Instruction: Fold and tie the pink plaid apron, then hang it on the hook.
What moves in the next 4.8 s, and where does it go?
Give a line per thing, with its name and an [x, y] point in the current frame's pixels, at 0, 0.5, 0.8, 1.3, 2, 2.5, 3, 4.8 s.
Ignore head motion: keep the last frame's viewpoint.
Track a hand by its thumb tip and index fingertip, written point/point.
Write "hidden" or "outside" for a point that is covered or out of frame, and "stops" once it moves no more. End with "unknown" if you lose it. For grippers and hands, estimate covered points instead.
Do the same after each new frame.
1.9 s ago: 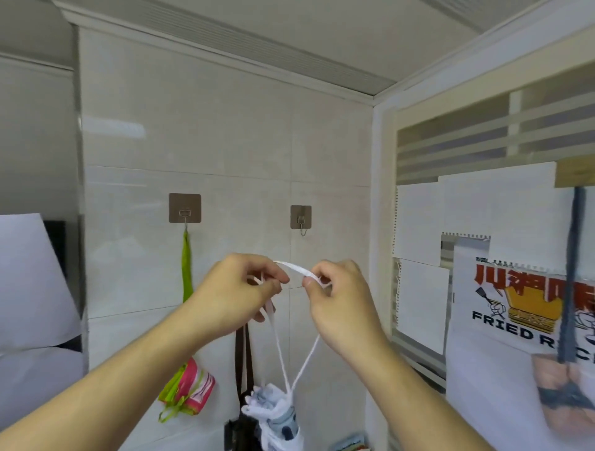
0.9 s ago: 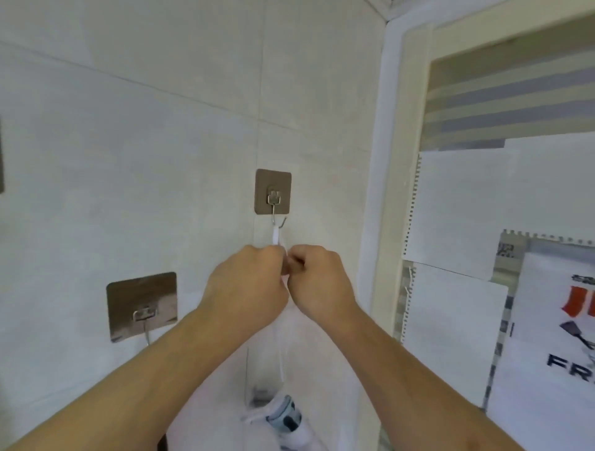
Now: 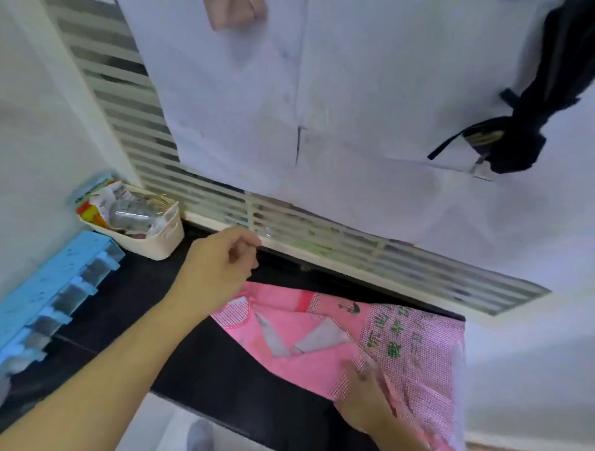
pink plaid apron: [349, 344] [352, 355] [341, 335] [289, 390] [179, 411] [184, 447] hidden [274, 120]
left hand: [247, 253]/[262, 248] [260, 261]/[277, 261] [319, 304]/[343, 271] [278, 207]/[263, 214] [100, 248]/[96, 254] [125, 223]/[127, 223] outside unknown
right hand: [338, 399]/[341, 354] [358, 382]/[349, 374] [346, 324]/[346, 332] [458, 322]/[487, 335] outside [578, 432]/[564, 438] outside unknown

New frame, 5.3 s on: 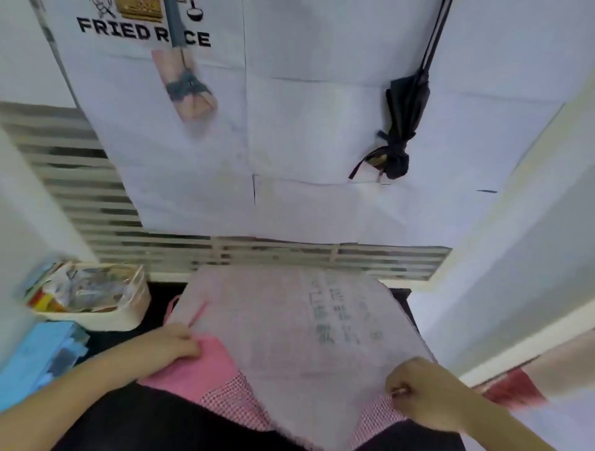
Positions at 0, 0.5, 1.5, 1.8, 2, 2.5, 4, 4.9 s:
pink plaid apron: [288, 349] [262, 370] [274, 380] [280, 369] [288, 354] [292, 350] [290, 380] [294, 382]
right hand: [406, 402]/[405, 399] [377, 401]/[369, 404] [348, 433]/[357, 425] [367, 349]/[367, 341] [364, 294]/[366, 302] [365, 304]/[364, 294] [374, 396]/[372, 377] [390, 364]/[394, 365]

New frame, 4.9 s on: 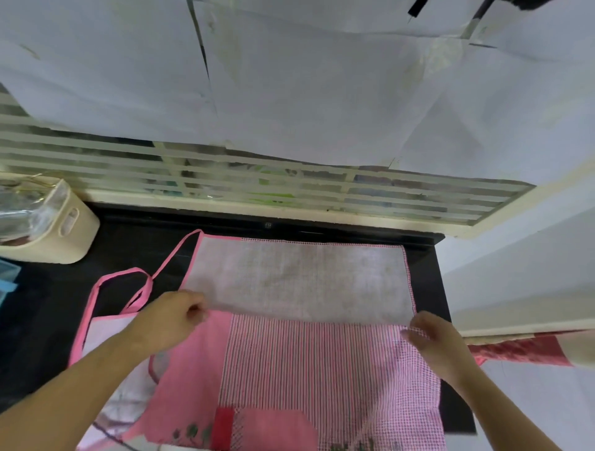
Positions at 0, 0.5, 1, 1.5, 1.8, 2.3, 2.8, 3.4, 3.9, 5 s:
pink plaid apron: [274, 349] [278, 337] [282, 304] [278, 301] [274, 313] [269, 350] [272, 354] [270, 317] [258, 345] [265, 397]
left hand: [202, 315]/[192, 323] [204, 269]/[201, 276] [215, 221]/[214, 226] [236, 251]/[242, 227] [266, 296]/[260, 264] [206, 316]/[193, 295] [225, 307]/[227, 280] [238, 294]/[235, 266] [240, 319]/[245, 296] [129, 444]/outside
right hand: [404, 335]/[410, 338] [413, 297]/[410, 311] [408, 256]/[402, 259] [363, 270]/[383, 241] [308, 304]/[319, 271] [315, 355]/[326, 313] [312, 352]/[324, 311] [309, 313]/[322, 284] [280, 346]/[289, 312] [230, 381]/[241, 339]

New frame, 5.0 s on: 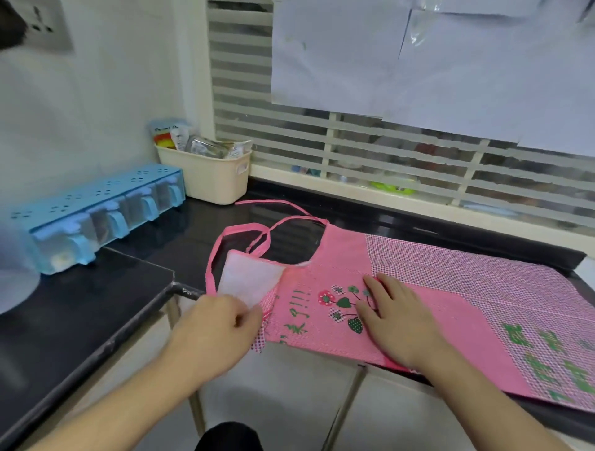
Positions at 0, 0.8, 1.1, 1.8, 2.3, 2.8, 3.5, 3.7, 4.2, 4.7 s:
pink plaid apron: [414, 302] [420, 306] [420, 296] [401, 303] [401, 301] [401, 295] [391, 295] [390, 294] [394, 301] [409, 321]
left hand: [256, 306]/[231, 338] [235, 349]/[267, 316] [241, 322]/[249, 312] [212, 266]/[218, 290] [228, 273]/[212, 282] [226, 254]/[213, 247] [348, 303]/[342, 266] [355, 290]/[348, 256] [358, 292]/[353, 258] [376, 353]/[405, 329]
right hand: [361, 298]/[369, 273] [366, 298]/[370, 274] [367, 297]/[370, 273] [366, 298]/[370, 274] [366, 297]/[370, 273] [363, 298]/[373, 268] [369, 280]/[380, 271] [351, 254]/[357, 245] [481, 322]/[476, 295] outside/[557, 394]

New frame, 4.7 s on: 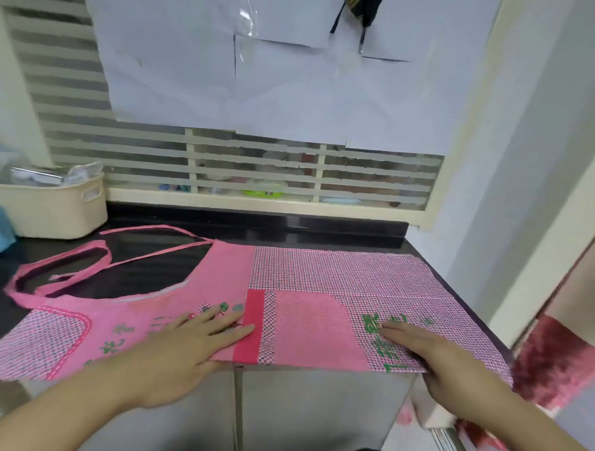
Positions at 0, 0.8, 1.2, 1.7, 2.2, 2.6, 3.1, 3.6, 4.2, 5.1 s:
pink plaid apron: [265, 312] [261, 257] [265, 264] [263, 279] [260, 289] [260, 288] [264, 287] [266, 289] [263, 288] [261, 289]
left hand: [232, 350]/[259, 320] [165, 221]/[172, 225] [251, 262]/[252, 254] [251, 290]/[241, 266] [219, 269]/[203, 268] [201, 263]/[191, 264] [213, 270]/[221, 268] [199, 237]/[208, 229] [217, 296]/[198, 281] [221, 289]/[205, 265]
right hand: [431, 371]/[377, 335] [426, 256]/[426, 264] [400, 255]/[410, 243] [316, 284]/[312, 263] [267, 285]/[261, 265] stops

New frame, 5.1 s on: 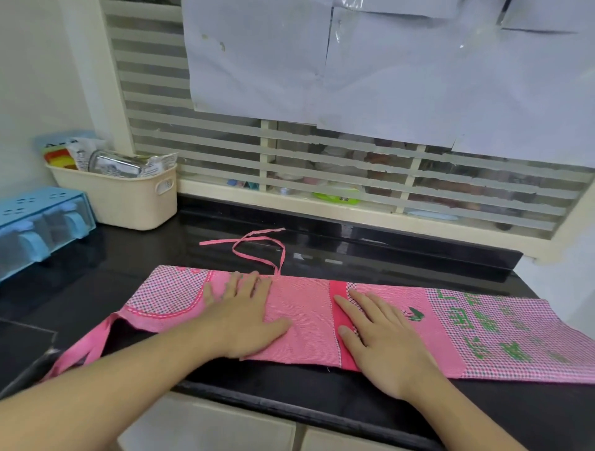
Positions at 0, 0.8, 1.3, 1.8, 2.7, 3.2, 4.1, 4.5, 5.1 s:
pink plaid apron: [335, 323] [343, 324] [344, 323] [353, 321] [384, 332] [383, 331] [303, 317] [300, 320] [275, 341]
left hand: [288, 316]/[270, 280] [312, 212]/[304, 196] [379, 425]/[369, 408] [366, 324]/[342, 282] [433, 377]/[402, 317] [426, 373]/[399, 314] [295, 297]/[292, 296] [242, 316]/[261, 303] [163, 349]/[183, 338]
right hand: [347, 325]/[340, 290] [344, 323]/[341, 289] [348, 327]/[340, 292] [397, 319]/[388, 292] outside [594, 385]/[581, 382] [351, 411]/[314, 323] [408, 360]/[412, 298] [403, 360]/[398, 336]

